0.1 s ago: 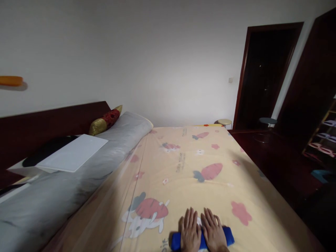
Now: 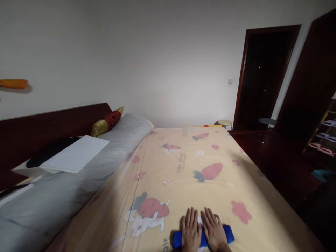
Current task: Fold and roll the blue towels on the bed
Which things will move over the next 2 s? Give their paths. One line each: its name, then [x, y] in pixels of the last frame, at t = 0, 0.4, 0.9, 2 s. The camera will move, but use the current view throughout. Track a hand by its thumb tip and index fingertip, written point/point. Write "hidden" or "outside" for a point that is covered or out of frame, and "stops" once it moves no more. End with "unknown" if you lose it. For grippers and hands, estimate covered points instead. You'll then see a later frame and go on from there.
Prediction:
left hand: [198, 224]/[198, 210] [183, 227]/[184, 213] [181, 228]/[183, 214] outside/[186, 232]
right hand: [203, 225]/[201, 213] [214, 223]/[214, 210] unknown

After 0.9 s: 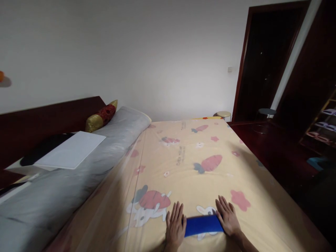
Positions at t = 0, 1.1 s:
left hand: [182, 217]/[183, 205] [182, 239]/[187, 221]

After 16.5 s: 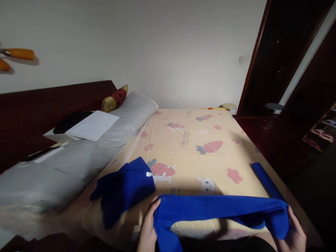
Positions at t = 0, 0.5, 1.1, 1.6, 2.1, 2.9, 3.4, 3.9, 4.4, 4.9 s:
blue towel: [220, 208] [227, 219] [212, 216] [205, 159] [203, 168] [206, 189] [206, 188] [206, 188] [205, 190] [203, 189]
blue towel: [124, 188] [124, 188] [124, 188] [124, 188] [124, 188] [124, 188] [112, 190] [121, 184] stops

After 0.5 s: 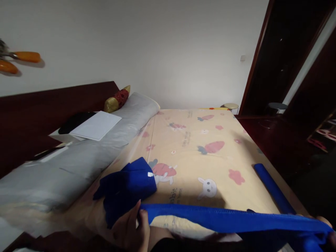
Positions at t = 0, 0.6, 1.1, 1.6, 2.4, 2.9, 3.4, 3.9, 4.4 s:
blue towel: [228, 220] [213, 217] [206, 159] [204, 169] [207, 189] [207, 189] [207, 188] [206, 191] [204, 190]
blue towel: [126, 188] [126, 188] [126, 188] [126, 188] [126, 188] [115, 190] [123, 183] stops
left hand: [140, 210]/[137, 204] [139, 202]/[138, 200] [153, 144]/[154, 144] [153, 183]/[156, 184] [150, 207]/[154, 207] [143, 194]/[146, 189] [154, 220]/[164, 207] [147, 219]/[154, 213] [195, 190]/[198, 178]

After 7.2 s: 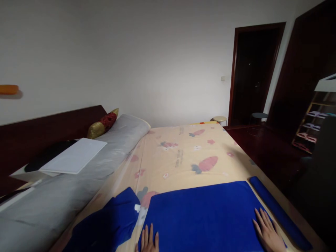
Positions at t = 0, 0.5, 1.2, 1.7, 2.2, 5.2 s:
left hand: [157, 233]/[153, 222] [155, 236]/[150, 225] [155, 237]/[150, 226] [201, 226]/[198, 211] [166, 232]/[161, 221] unknown
right hand: [252, 222]/[254, 208] [246, 220]/[248, 208] [218, 223]/[220, 209] [252, 226]/[253, 210] [253, 225]/[253, 210] unknown

